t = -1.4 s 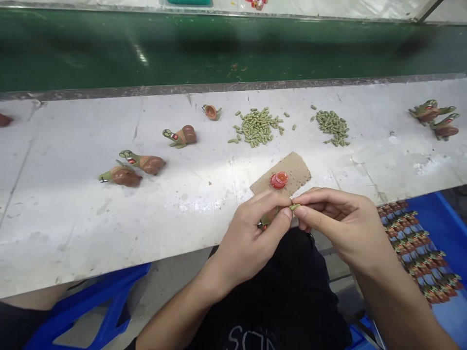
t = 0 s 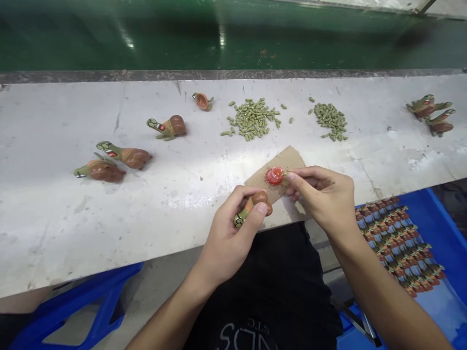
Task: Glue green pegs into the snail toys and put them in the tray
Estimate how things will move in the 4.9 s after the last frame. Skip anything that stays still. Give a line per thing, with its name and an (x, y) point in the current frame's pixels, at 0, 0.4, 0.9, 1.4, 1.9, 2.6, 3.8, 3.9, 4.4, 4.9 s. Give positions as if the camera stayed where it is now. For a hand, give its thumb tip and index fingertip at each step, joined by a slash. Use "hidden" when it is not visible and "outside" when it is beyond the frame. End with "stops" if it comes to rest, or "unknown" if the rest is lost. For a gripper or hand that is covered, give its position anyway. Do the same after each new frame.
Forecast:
brown and green snail toy: (253, 207) (263, 205) (268, 205) (269, 211) (265, 204) (247, 201) (253, 205) (253, 205) (255, 201) (261, 200)
small green peg: (285, 175) (290, 185) (286, 191) (284, 197) (279, 189) (254, 181) (261, 184) (260, 183) (262, 182) (265, 183)
small green peg: hidden hidden hidden hidden hidden (299, 183) (283, 177) (282, 177) (285, 176) (292, 182)
left hand: (266, 199)/(268, 201) (278, 202)/(277, 197) (282, 203)/(286, 198) (286, 212)/(287, 203) (273, 200)/(275, 202) (274, 205)/(256, 195) (275, 206)/(259, 196) (275, 205)/(259, 195) (266, 202)/(262, 196) (276, 207)/(274, 200)
right hand: (283, 174)/(286, 175) (290, 183)/(293, 185) (285, 192)/(290, 190) (283, 198)/(285, 198) (328, 145)/(317, 138) (303, 181)/(297, 183) (290, 181)/(281, 179) (291, 181)/(281, 181) (283, 175)/(286, 179) (287, 183)/(293, 184)

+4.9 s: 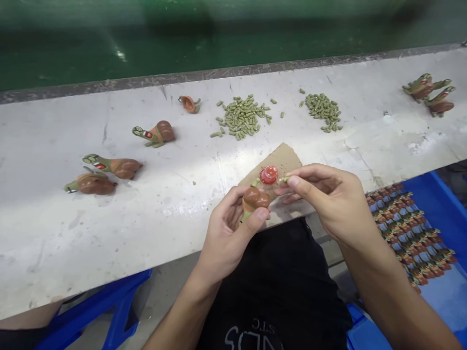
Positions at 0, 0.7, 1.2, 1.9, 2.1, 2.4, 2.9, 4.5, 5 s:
brown and green snail toy: (254, 201) (259, 205) (265, 210) (276, 204) (280, 205) (285, 205) (292, 204) (455, 304) (434, 304)
small green peg: (256, 183) (262, 187) (271, 192) (280, 187) (283, 190) (289, 192) (296, 193) hidden hidden
small green peg: (283, 180) (280, 198) (281, 204) (291, 201) (295, 202) (299, 204) (303, 206) hidden hidden
left hand: (269, 207)/(267, 199) (276, 212)/(270, 202) (283, 215)/(276, 209) (282, 201)/(290, 218) (288, 200)/(292, 223) (296, 201)/(296, 225) (304, 199)/(302, 226) (356, 252)/(336, 238) unknown
right hand: (278, 182)/(285, 181) (273, 201)/(281, 199) (279, 202)/(277, 206) (284, 199)/(283, 205) (289, 201)/(285, 200) (295, 202)/(292, 204) (299, 204)/(299, 205) (432, 282)/(438, 288) unknown

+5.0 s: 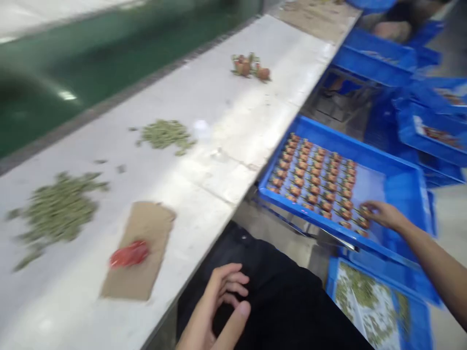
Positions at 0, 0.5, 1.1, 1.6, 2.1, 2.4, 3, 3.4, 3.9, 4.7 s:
small green peg: hidden hidden hidden hidden (117, 207) (92, 238) outside outside (97, 338) (94, 336)

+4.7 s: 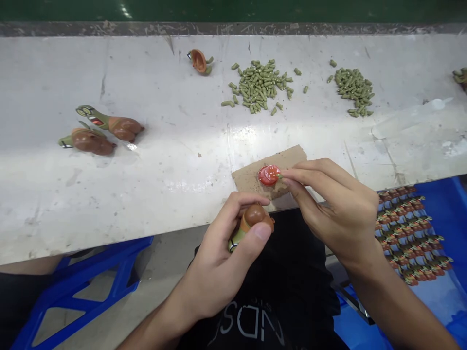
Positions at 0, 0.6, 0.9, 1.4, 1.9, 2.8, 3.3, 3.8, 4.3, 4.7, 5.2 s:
brown and green snail toy: (251, 223) (256, 218) (259, 211) (268, 208) (271, 213) (277, 226) (277, 209) (275, 198) (264, 198) (259, 199) (249, 208)
small green peg: (279, 176) (282, 175) (287, 177) (292, 190) (289, 196) (302, 210) (300, 187) (284, 175) (276, 168) (268, 168) (258, 179)
small green peg: hidden hidden hidden hidden hidden hidden hidden hidden (311, 197) (303, 203) (286, 209)
left hand: (267, 218)/(271, 206) (273, 212)/(277, 202) (279, 205)/(274, 202) (288, 204)/(289, 199) (289, 211)/(290, 203) (295, 235)/(310, 224) (287, 210)/(295, 194) (282, 179)/(277, 191) (302, 205)/(280, 190) (296, 200)/(278, 189) (276, 206)/(259, 192)
right hand: (290, 177)/(274, 183) (288, 177)/(282, 177) (288, 176)/(290, 180) (291, 188)/(298, 192) (284, 200)/(292, 196) (301, 210)/(302, 221) (337, 140)/(323, 141) (352, 121)/(345, 107) (317, 197)/(343, 184) (300, 211)/(310, 197) (280, 212)/(280, 209)

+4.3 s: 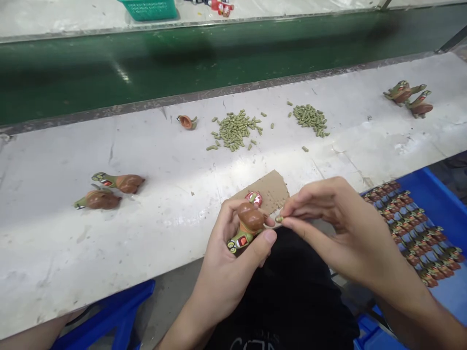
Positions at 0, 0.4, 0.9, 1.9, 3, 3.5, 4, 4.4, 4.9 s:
brown and green snail toy: (246, 225) (241, 227) (237, 235) (223, 233) (243, 225) (248, 229) (255, 242) (271, 245) (346, 258)
small green peg: (252, 198) (245, 200) (241, 209) (223, 208) (241, 206) (251, 209) (265, 221) (279, 225) hidden
small green peg: (279, 219) (275, 224) (266, 230) (261, 203) (269, 211) (266, 219) (274, 230) (290, 234) hidden
left hand: (275, 226)/(259, 215) (271, 222)/(256, 215) (260, 229)/(243, 220) (240, 225)/(228, 225) (259, 230)/(260, 224) (266, 232)/(264, 227) (275, 250)/(270, 239) (286, 252)/(285, 236) (370, 266)/(361, 267)
right hand: (286, 217)/(297, 206) (274, 231)/(278, 219) (262, 234)/(261, 232) (269, 208)/(253, 208) (266, 209)/(270, 211) (265, 219)/(267, 220) (276, 228)/(267, 232) (291, 233)/(284, 235) (363, 273)/(344, 250)

